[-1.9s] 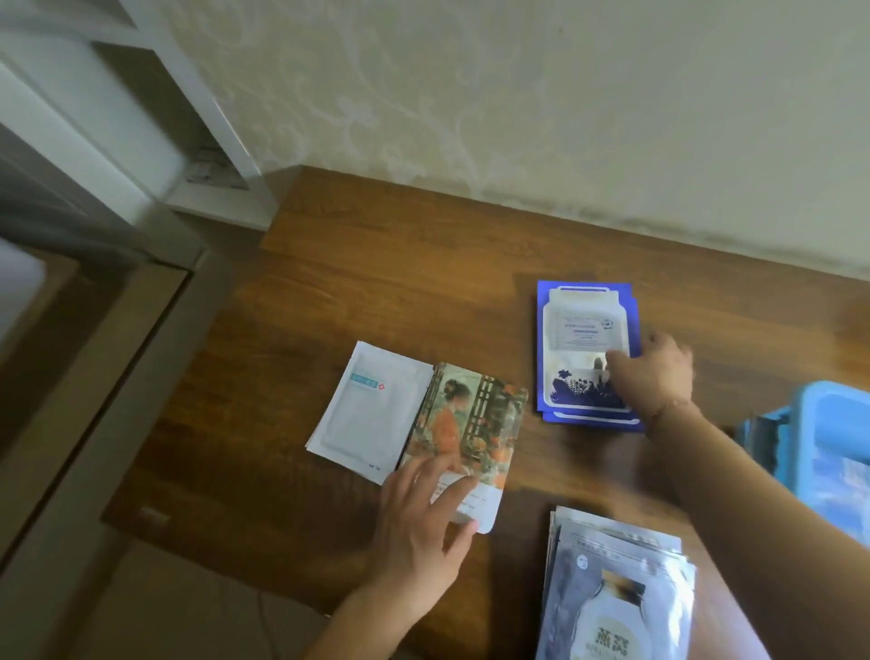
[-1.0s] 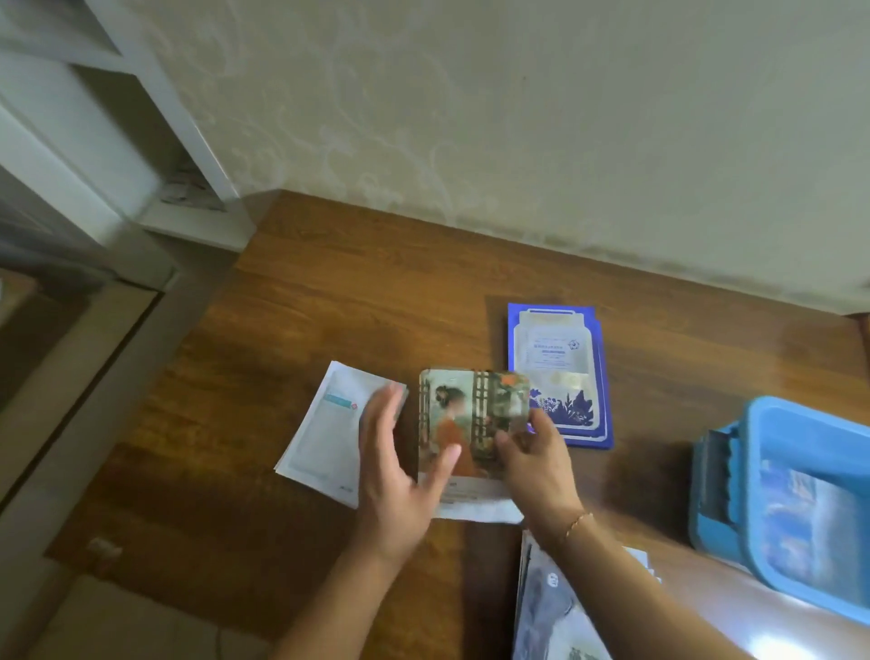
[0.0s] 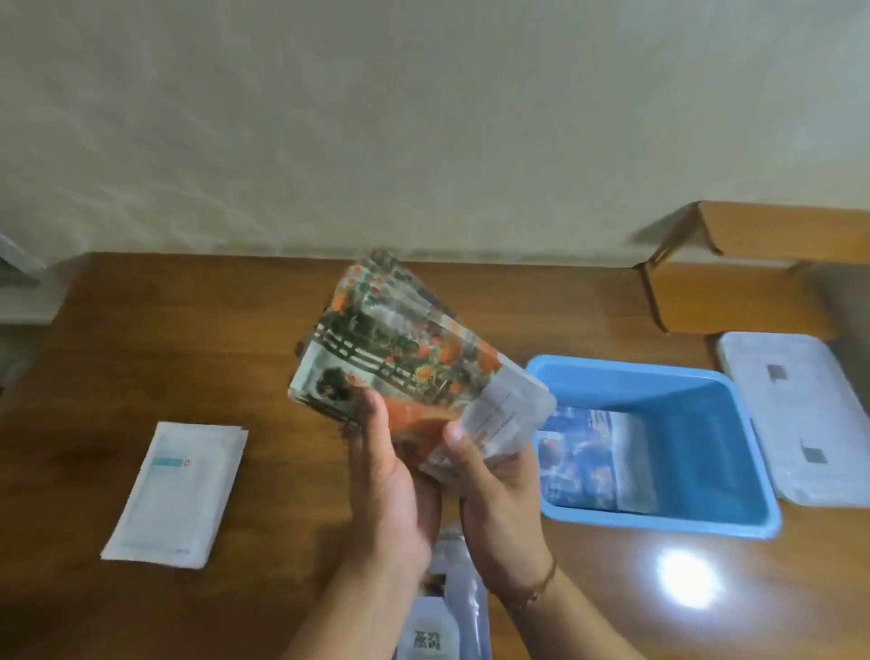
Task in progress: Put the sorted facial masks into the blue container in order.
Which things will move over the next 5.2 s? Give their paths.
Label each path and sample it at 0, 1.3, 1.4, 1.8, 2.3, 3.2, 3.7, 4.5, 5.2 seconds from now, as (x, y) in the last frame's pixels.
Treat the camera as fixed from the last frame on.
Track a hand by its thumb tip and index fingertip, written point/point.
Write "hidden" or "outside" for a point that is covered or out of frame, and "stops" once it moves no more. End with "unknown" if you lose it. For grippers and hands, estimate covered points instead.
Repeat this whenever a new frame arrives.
stack of green and orange illustrated mask packets: (419, 374) (597, 453) (596, 452) (598, 450) (597, 459) (608, 456) (606, 457) (575, 451) (575, 451)
stack of dark blue floral mask packets: (394, 376) (394, 376) (394, 376) (394, 376) (394, 376) (394, 376) (394, 376) (394, 376) (348, 384)
left hand: (384, 387)/(409, 377) (550, 407)/(543, 397) (551, 409)/(543, 397) (554, 416)/(538, 400) (569, 422)/(575, 397) (565, 418)/(580, 378) (556, 412)/(566, 403) (332, 380)/(331, 376) (302, 373)/(293, 361)
right hand: (444, 423)/(438, 404) (618, 475)/(621, 467) (614, 466)/(619, 462) (626, 464)/(639, 427) (585, 435)/(579, 413) (638, 460)/(634, 449) (637, 472)/(627, 465) (429, 335)/(435, 314) (379, 383)/(374, 362)

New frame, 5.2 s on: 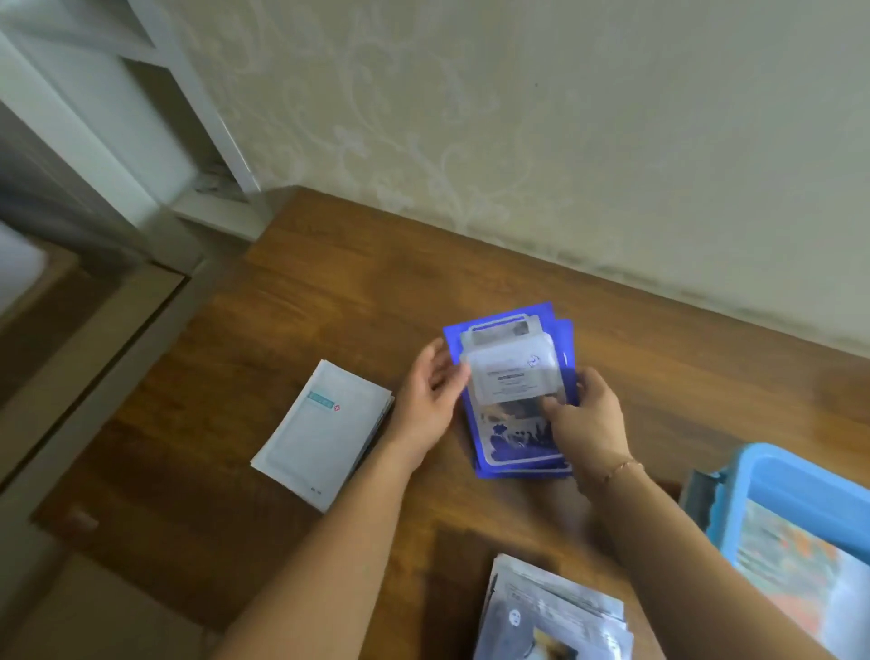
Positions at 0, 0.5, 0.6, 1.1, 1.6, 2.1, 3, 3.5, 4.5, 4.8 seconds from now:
stack of dark blue floral mask packets: (515, 392) (485, 379) (463, 372) (725, 434) outside (813, 606) (831, 611) (798, 596) (786, 597) (771, 591)
left hand: (473, 365)/(461, 347) (487, 398)/(479, 372) (476, 387)/(467, 373) (721, 406)/(682, 374) (805, 531)/(779, 481) (766, 623)/(807, 544) (813, 614)/(841, 533) (741, 549)/(734, 485) (702, 547)/(782, 497) (691, 555)/(758, 493)
right hand: (545, 402)/(547, 378) (496, 426)/(495, 383) (498, 432)/(503, 392) (776, 509)/(756, 483) outside (819, 636)/(821, 618) outside (866, 629)/(856, 609) outside/(774, 560) outside/(771, 537)

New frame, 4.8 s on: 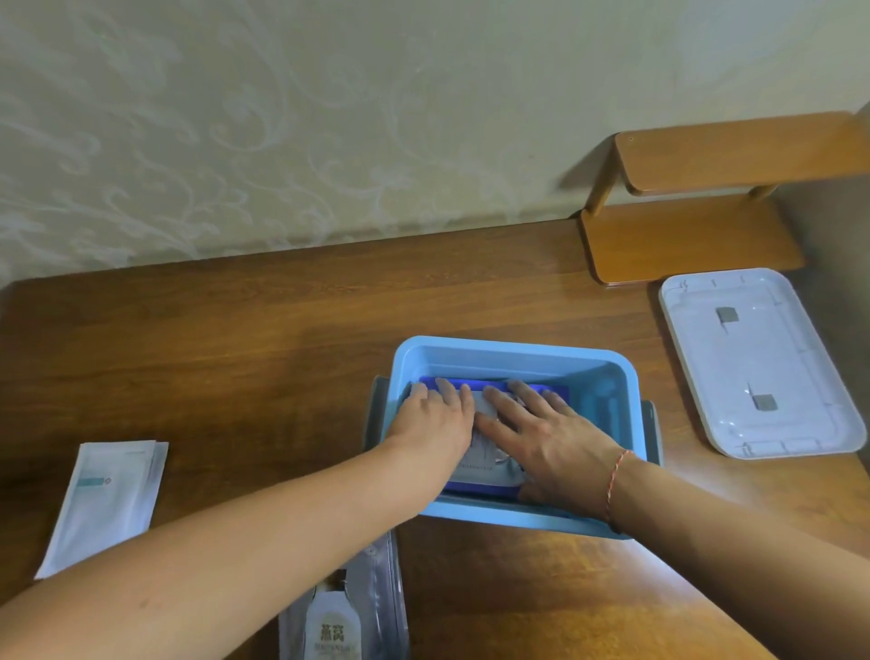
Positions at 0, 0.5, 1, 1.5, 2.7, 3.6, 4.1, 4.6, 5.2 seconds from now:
left hand: (427, 445)/(462, 371) (425, 441)/(472, 359) (424, 403)/(412, 345) (429, 405)/(407, 335) (441, 439)/(453, 402) (436, 429)/(468, 374) (409, 449)/(466, 379) (415, 441)/(465, 373) (280, 470)/(272, 443)
right hand: (512, 484)/(466, 402) (511, 489)/(473, 402) (526, 421)/(537, 420) (518, 466)/(515, 462) (531, 456)/(540, 432) (482, 450)/(498, 382) (493, 520)/(494, 425) (492, 511)/(480, 420) (453, 587)/(448, 587)

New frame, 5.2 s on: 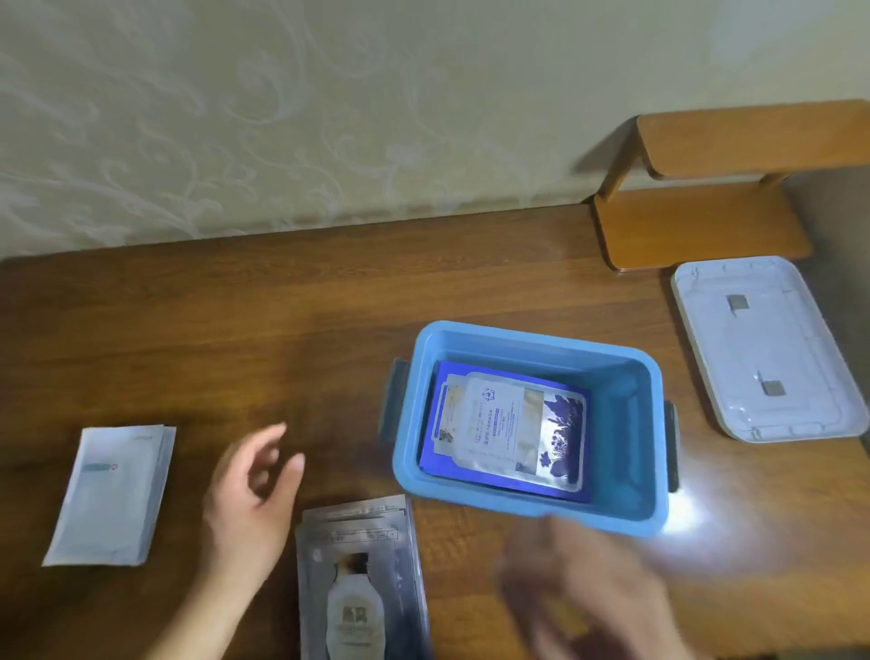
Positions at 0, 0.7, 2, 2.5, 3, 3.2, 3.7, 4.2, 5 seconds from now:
stack of silver mask packets with bottle picture: (362, 589) (341, 599) (393, 564) (456, 642) (544, 485) (525, 423) (509, 423) (505, 428) (503, 426)
left hand: (301, 453)/(293, 426) (313, 583)/(315, 562) (293, 558)/(281, 422) (381, 590)/(373, 515) (486, 398)/(486, 375) (484, 362)/(478, 345) (506, 457)/(518, 355) (485, 468)/(523, 363) (458, 463)/(492, 344)
right hand: (501, 567)/(496, 567) (322, 612)/(371, 573) (454, 573)/(442, 485) outside/(520, 506) (602, 465)/(587, 425) (573, 396)/(555, 390) (536, 413)/(546, 409) (544, 425)/(534, 421) (539, 485)/(528, 383)

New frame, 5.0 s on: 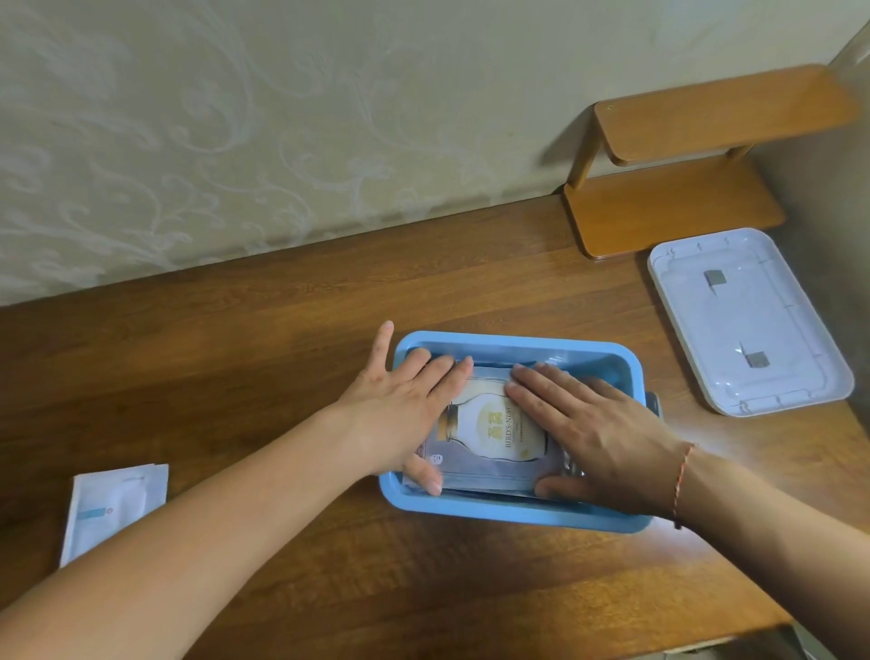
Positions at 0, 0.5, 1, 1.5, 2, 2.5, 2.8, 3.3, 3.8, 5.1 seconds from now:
stack of silver mask packets with bottle picture: (489, 430) (496, 433) (497, 435) (498, 441) stops
left hand: (448, 471)/(471, 349) (431, 471)/(468, 344) (472, 453)/(477, 342) (478, 429)/(468, 354) (475, 425)/(466, 352) (475, 425)/(465, 358) (474, 430)/(467, 356) (460, 412)/(457, 362) (473, 456)/(466, 348) (432, 454)/(440, 345)
right hand: (529, 486)/(511, 383) (548, 463)/(539, 366) (544, 415)/(550, 412) (545, 443)/(564, 362) (482, 471)/(496, 369) (493, 438)/(513, 378) (507, 434)/(542, 359) (525, 448)/(538, 456) (533, 512)/(517, 420) (663, 420)/(682, 388)

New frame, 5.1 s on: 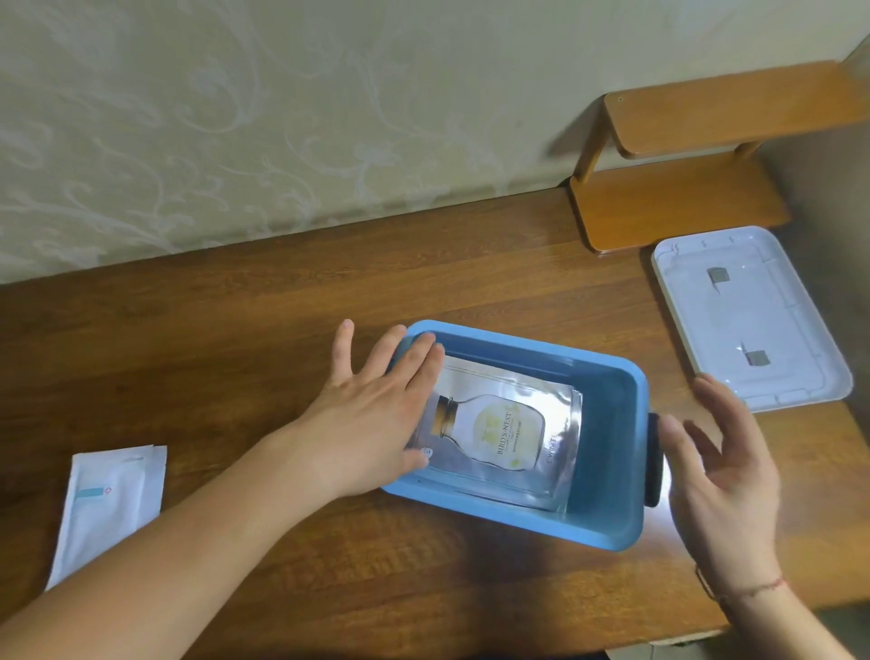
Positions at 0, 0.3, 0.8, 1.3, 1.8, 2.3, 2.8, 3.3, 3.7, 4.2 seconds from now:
stack of silver mask packets with bottle picture: (495, 431) (495, 431) (495, 431) (429, 405) (427, 404) (422, 406) (412, 424) stops
stack of white mask packets with teal label: (107, 510) (107, 510) (107, 510) (107, 510) (107, 510) (107, 510) (107, 510) (119, 521) (142, 564) (428, 394)
blue plastic container: (514, 434) (512, 434) (452, 396) stops
left hand: (432, 441)/(443, 332) (418, 385)/(395, 307) (336, 391)/(311, 351) (380, 430)/(360, 358) (388, 432)/(360, 355) (377, 433)/(344, 338) (58, 526)/(18, 525) (88, 531)/(85, 524) (111, 555)/(121, 527) (372, 407)/(334, 344)
right hand: (663, 412)/(684, 380) (635, 419)/(622, 395) (548, 348)/(532, 332) (481, 379)/(469, 385) (477, 399)/(464, 388) (475, 390)/(505, 316) (131, 567)/(183, 509) (93, 545)/(146, 509) (154, 570)/(159, 521) (457, 363)/(474, 339)

